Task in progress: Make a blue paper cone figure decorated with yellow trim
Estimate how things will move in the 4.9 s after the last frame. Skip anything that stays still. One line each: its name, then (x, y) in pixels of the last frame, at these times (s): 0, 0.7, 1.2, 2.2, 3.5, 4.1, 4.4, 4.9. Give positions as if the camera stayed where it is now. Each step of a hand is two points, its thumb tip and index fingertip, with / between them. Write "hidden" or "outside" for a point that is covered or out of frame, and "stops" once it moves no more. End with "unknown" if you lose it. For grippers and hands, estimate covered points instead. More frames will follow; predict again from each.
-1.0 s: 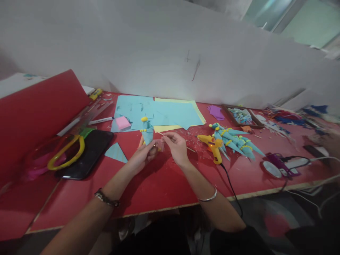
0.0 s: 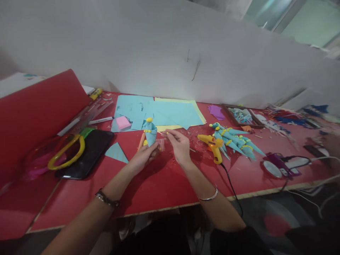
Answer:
blue paper cone figure with yellow trim: (150, 133) (158, 138) (159, 139) (159, 139) (159, 137) (158, 137) (164, 136) (163, 138)
left hand: (160, 142)/(156, 151) (166, 149)/(160, 156) (167, 149)/(160, 157) (167, 150)/(159, 158) (165, 148)/(156, 157) (164, 148)/(160, 158) (165, 150)/(161, 158) (152, 161)/(152, 158)
right hand: (168, 134)/(166, 131) (163, 137)/(159, 135) (163, 137)/(160, 135) (163, 137)/(164, 132) (164, 137)/(164, 137) (160, 141)/(162, 128) (163, 139)/(164, 132) (164, 138)/(164, 133)

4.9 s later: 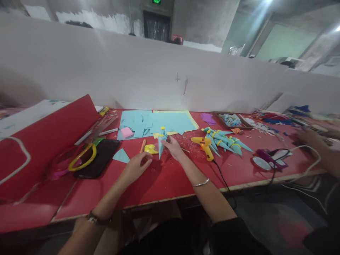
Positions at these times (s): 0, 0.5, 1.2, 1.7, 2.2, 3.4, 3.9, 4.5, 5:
blue paper cone figure with yellow trim: (161, 142) (161, 146) (156, 140) (153, 140) (153, 144) (157, 150) (143, 169) (155, 153) (163, 149)
clear plastic bag of yellow trim: (151, 149) (153, 150) (144, 148) (137, 151) (137, 151) (137, 151) (137, 151) (137, 151) (147, 148)
left hand: (152, 161)/(153, 159) (153, 153)/(151, 146) (150, 148)/(149, 138) (161, 145)/(159, 143) (156, 150)/(156, 138) (159, 157)/(156, 140) (152, 156)/(153, 156) (157, 169)/(156, 168) (152, 156)/(151, 144)
right hand: (161, 141)/(162, 137) (159, 148)/(161, 139) (161, 147)/(162, 139) (158, 150)/(159, 140) (158, 140)/(157, 138) (154, 156)/(156, 143) (144, 175)/(138, 156) (153, 159)/(153, 153) (160, 149)/(164, 153)

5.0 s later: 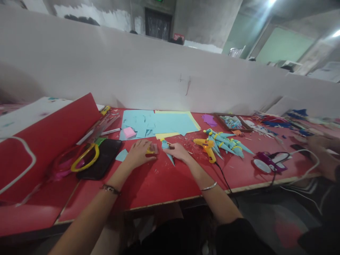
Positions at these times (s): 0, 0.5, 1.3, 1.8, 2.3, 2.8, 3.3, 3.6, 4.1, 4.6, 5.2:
blue paper cone figure with yellow trim: (167, 150) (165, 144) (165, 140) stops
clear plastic bag of yellow trim: (151, 149) (152, 145) (156, 144) (156, 145) (157, 148) (154, 146) (150, 143) (149, 144) (150, 143) (149, 143) (146, 143)
orange stick: (140, 143) (140, 143) (140, 143) (140, 143) (140, 143) (140, 143) (143, 158) (144, 153) stops
left hand: (155, 157)/(153, 145) (157, 152)/(154, 141) (160, 154)/(159, 145) (159, 154)/(161, 144) (157, 154)/(160, 148) (156, 153)/(157, 143) (153, 149)/(151, 138) (150, 149)/(149, 137) (152, 148)/(152, 136) (153, 148)/(152, 137) (128, 148)/(123, 141)
right hand: (163, 150)/(167, 154) (167, 142)/(169, 142) (159, 151)/(161, 158) (160, 156)/(158, 157) (159, 158)/(157, 159) (164, 143)/(164, 143) (166, 141)/(166, 143) (171, 137)/(168, 139) (174, 137)/(171, 136) (173, 137)/(171, 138) (173, 138)/(171, 139)

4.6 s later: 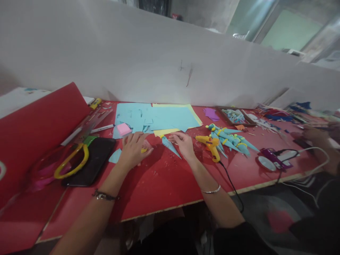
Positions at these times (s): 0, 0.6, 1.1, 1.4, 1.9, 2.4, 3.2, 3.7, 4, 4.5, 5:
blue paper cone figure with yellow trim: (169, 145) (169, 145) (167, 142) (167, 143) (169, 140) (162, 140) (159, 138) (155, 137) (152, 137) (155, 138) (150, 138)
left hand: (151, 147)/(149, 135) (122, 148)/(116, 140) (108, 151)/(104, 137) (112, 150)/(103, 135) (156, 146)/(155, 136) (161, 144)/(155, 135) (156, 138)/(157, 141) (156, 137)/(153, 138) (152, 133)/(149, 137) (149, 132)/(149, 135) (145, 131)/(144, 134)
right hand: (173, 135)/(171, 136) (173, 136)/(171, 137) (165, 144)/(168, 133) (164, 150)/(168, 134) (168, 143)/(168, 131) (161, 145)/(160, 133) (161, 145)/(159, 131) (163, 142)/(162, 128) (165, 140)/(164, 126) stops

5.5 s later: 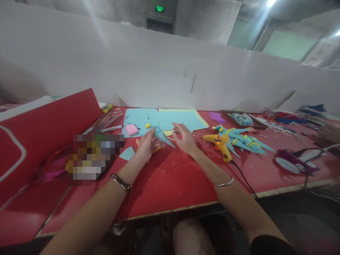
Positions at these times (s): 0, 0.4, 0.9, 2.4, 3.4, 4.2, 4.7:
blue paper cone figure with yellow trim: (160, 135) (161, 136) (160, 139) hidden (166, 141) stops
right hand: (174, 132)/(171, 124) (175, 131)/(171, 128) (174, 133)/(170, 135) (172, 134)/(169, 128) (164, 141)/(162, 132) (165, 140)/(165, 130) (167, 138)/(167, 130)

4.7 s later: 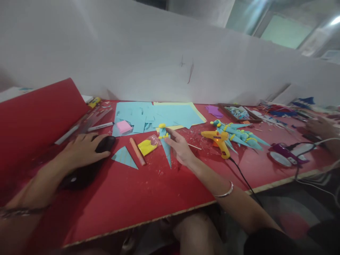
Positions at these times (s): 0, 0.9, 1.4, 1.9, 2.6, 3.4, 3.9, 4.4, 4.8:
left hand: (110, 151)/(109, 138) (162, 145)/(160, 134) (160, 142)/(161, 135) (159, 141)/(161, 136) (157, 139)/(160, 135) (158, 140)/(161, 135) (158, 140)/(161, 136) (159, 140)/(161, 136) (160, 142)/(161, 138)
right hand: (163, 139)/(162, 128) (159, 145)/(160, 132) (159, 146)/(158, 133) (160, 144)/(159, 133) (167, 138)/(163, 136) (168, 136)/(164, 135) (167, 137)/(163, 136) (169, 135)/(164, 135) (165, 139)/(160, 136)

